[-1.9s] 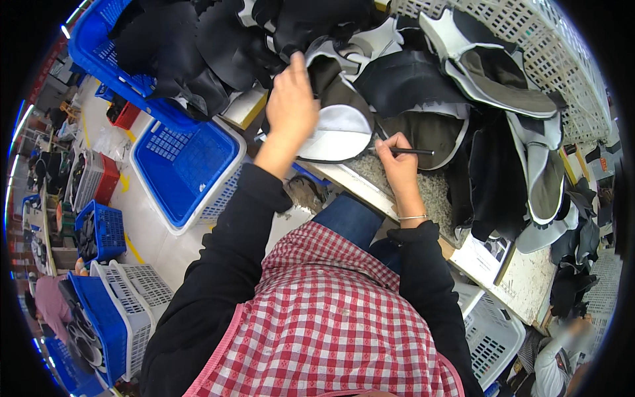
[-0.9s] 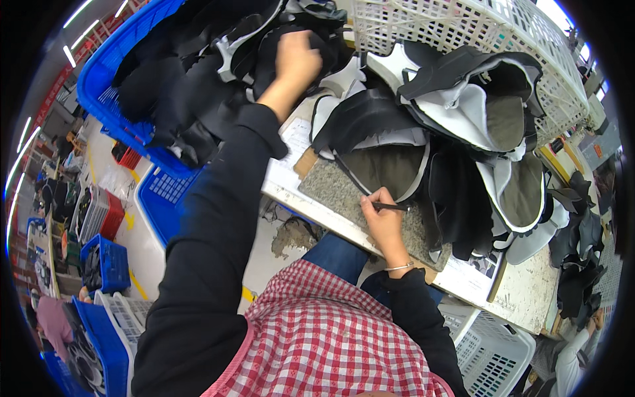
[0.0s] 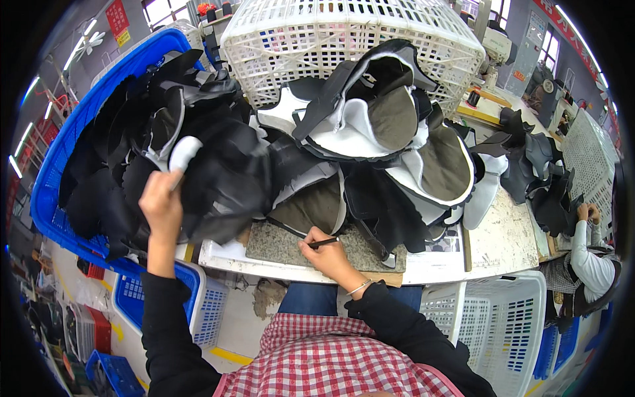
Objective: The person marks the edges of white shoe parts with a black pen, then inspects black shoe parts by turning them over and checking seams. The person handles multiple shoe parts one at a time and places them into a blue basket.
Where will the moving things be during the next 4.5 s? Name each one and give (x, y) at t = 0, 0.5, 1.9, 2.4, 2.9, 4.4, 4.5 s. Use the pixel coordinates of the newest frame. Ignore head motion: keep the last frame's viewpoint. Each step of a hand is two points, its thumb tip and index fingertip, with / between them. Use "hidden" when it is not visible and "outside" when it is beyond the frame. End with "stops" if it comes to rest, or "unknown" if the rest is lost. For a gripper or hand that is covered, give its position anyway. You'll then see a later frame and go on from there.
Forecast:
black pen: (321, 242) (340, 223) (321, 240) (329, 231) (327, 237) (338, 237) (337, 235)
black shoe upper with white lining: (220, 179) (152, 178) (256, 233) (247, 240) (208, 152) (334, 114) (334, 114)
inside-out white and olive shoe upper: hidden hidden hidden hidden hidden (213, 216) (226, 224)
left hand: (177, 178)/(178, 172) (103, 177)/(92, 181) (289, 266)/(290, 233) (259, 255)/(269, 240) (117, 148)/(127, 119) (226, 243)/(222, 235) (273, 263)/(268, 251)
right hand: (300, 243)/(310, 244) (315, 239)/(322, 244) (294, 247)/(305, 247) (297, 241)/(308, 243) (299, 248)/(311, 248) (307, 243)/(319, 245) (306, 240)/(317, 242)

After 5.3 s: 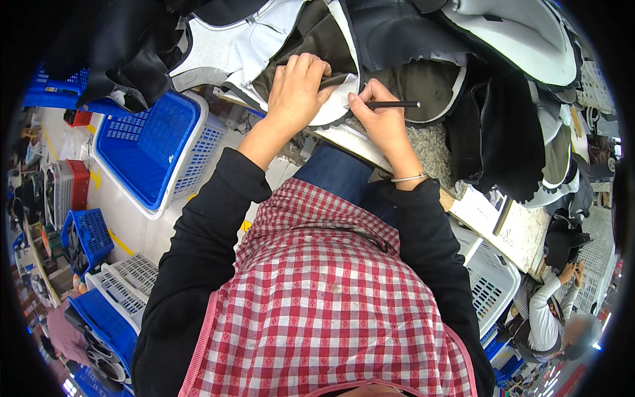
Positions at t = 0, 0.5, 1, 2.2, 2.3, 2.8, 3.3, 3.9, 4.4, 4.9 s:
black pen: (387, 104) (408, 109) (356, 85) (563, 150) (563, 154) (553, 213) (538, 234) (428, 219) (450, 236) (499, 227)
inside-out white and olive shoe upper: (283, 55) (282, 52) (274, 68) (567, 128) (569, 130) (569, 166) stops
black shoe upper with white and olive lining: hidden hidden hidden (234, 74) (227, 74) (241, 86) (176, 34) (381, 202) (386, 195) (426, 163)
left hand: (329, 88)/(327, 69) (285, 27)/(264, 7) (212, 97)/(209, 82) (232, 52)/(197, 42) (223, 55)/(192, 45) (233, 37)/(223, 36) outside (339, 193)/(324, 172) (283, 175)/(275, 151) (202, 45)/(198, 35)
right hand: (347, 96)/(361, 103) (366, 92)/(379, 106) (338, 85)/(355, 74) (571, 135)/(576, 142) (573, 136)/(577, 144) (570, 196)/(577, 205) (554, 216)/(563, 227) (397, 203)/(417, 172) (422, 209)/(422, 179) (484, 167)/(490, 150)

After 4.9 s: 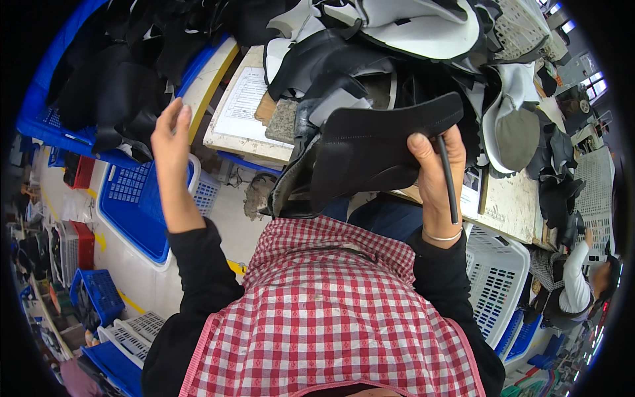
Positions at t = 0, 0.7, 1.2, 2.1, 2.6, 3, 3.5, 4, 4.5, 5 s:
black pen: (446, 179) (381, 145) (359, 179) (354, 141) (372, 141) (365, 137) (363, 136) (376, 138) (380, 142) (380, 142)
black shoe upper with white and olive lining: (362, 149) (217, 141) (202, 202) (271, 93) (282, 110) (284, 110) (287, 111) (277, 105) (287, 41) (274, 54)
left hand: (190, 103)/(185, 96) (166, 152)/(178, 148) (143, 108)/(143, 99) (311, 144)/(311, 110) (313, 131)/(303, 121) (313, 129)/(302, 120) (311, 128)/(301, 120) (282, 118)/(262, 80) (279, 61)/(259, 47) (108, 94)/(96, 98)
right hand: (409, 134)/(412, 121) (321, 119)/(306, 86) (308, 198)/(287, 183) (332, 126)/(340, 115) (341, 127)/(347, 125) (330, 132)/(341, 136) (328, 132)/(339, 137) (343, 128)/(354, 137) (348, 135)/(359, 144) (347, 135)/(359, 142)

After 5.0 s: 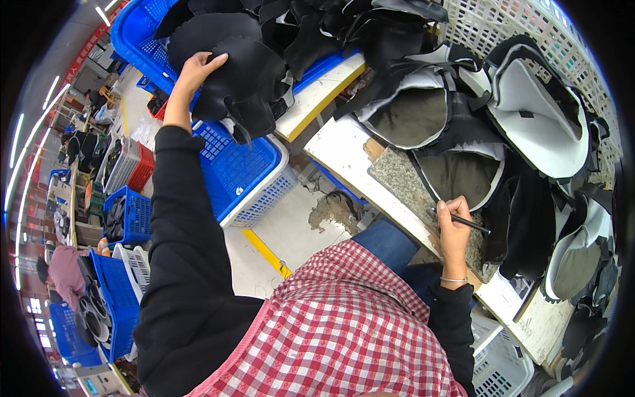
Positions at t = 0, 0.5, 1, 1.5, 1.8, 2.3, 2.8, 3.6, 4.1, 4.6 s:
black pen: (464, 221) (457, 224) (462, 224) (449, 201) (443, 200) (445, 200) (452, 207) (450, 208) (458, 207) (439, 187)
black shoe upper with white and olive lining: (233, 74) (228, 72) (378, 63) (391, 143) (393, 144) (391, 143) (392, 143) (385, 100) stops
black shoe upper with white and olive lining: hidden hidden (237, 68) (237, 68) (237, 68) (237, 68) (237, 68) (231, 68) (320, 125) (344, 151)
left hand: (225, 57)/(210, 53) (175, 75)/(171, 72) (387, 116)/(397, 114) (394, 198)/(425, 170) (392, 199)/(426, 171) (393, 196)/(424, 171) (351, 108)/(359, 83) (208, 88)/(201, 65) (374, 159)/(371, 156) (389, 193)/(395, 155)
right hand: (439, 202)/(446, 213) (434, 203)/(440, 214) (436, 203)/(443, 213) (418, 185)/(426, 193) (416, 185)/(425, 193) (416, 185)/(424, 195) (423, 191)/(431, 204) (421, 194)/(429, 205) (428, 192)/(436, 203) (407, 170)/(415, 181)

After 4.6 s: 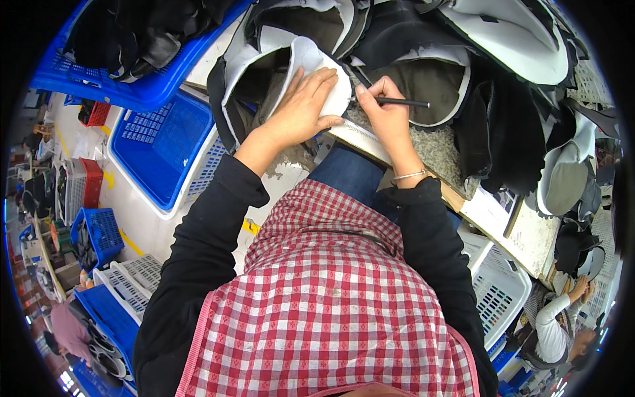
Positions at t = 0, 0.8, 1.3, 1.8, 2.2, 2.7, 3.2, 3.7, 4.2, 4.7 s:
black pen: (397, 101) (386, 97) (397, 103) (397, 109) (399, 114) (377, 113) (409, 76) (425, 121) (392, 100) (390, 99)
black shoe upper with white and olive lining: (278, 84) (278, 88) (277, 83) (172, 12) (375, 18) (328, 61) stops
black shoe upper with white lining: hidden hidden hidden outside outside outside hidden (299, 51) (298, 58) (298, 59)
left hand: (339, 119)/(338, 76) (338, 123)/(338, 78) (239, 95)/(202, 68) (80, 80)/(75, 80) outside outside unknown
right hand: (356, 88)/(367, 99) (349, 89)/(362, 97) (359, 92)/(373, 104) (357, 99)/(369, 108) (358, 103)/(370, 112) (341, 106)/(328, 98) (394, 42)/(356, 33) (394, 100)/(389, 99) (354, 89)/(365, 96) (355, 91)/(366, 97)

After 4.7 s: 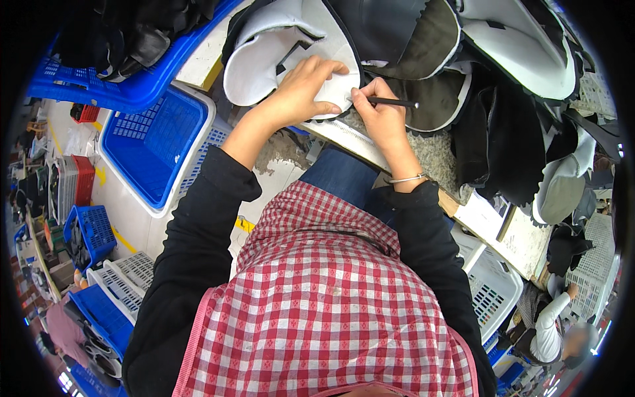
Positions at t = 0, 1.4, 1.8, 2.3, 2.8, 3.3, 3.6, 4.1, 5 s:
black pen: (387, 101) (399, 56) (381, 67) (376, 59) (378, 59) (386, 60) (390, 56) (447, 137) (462, 177)
black shoe upper with white lining: (292, 58) outside outside outside outside outside outside outside hidden
black shoe upper with white and olive lining: hidden hidden outside outside outside (182, 75) (164, 145) (227, 46) (323, 61)
left hand: (334, 109)/(343, 70) outside outside outside outside (172, 97)/(177, 90) (152, 150)/(157, 135) (216, 52)/(206, 35) (351, 98)/(369, 76)
right hand: (350, 92)/(361, 98) (354, 36)/(355, 40) (339, 48)/(347, 50) (343, 45)/(350, 43) (345, 47)/(352, 45) (349, 47)/(356, 45) (351, 37)/(351, 38) (428, 84)/(381, 69) (428, 129)/(404, 120)

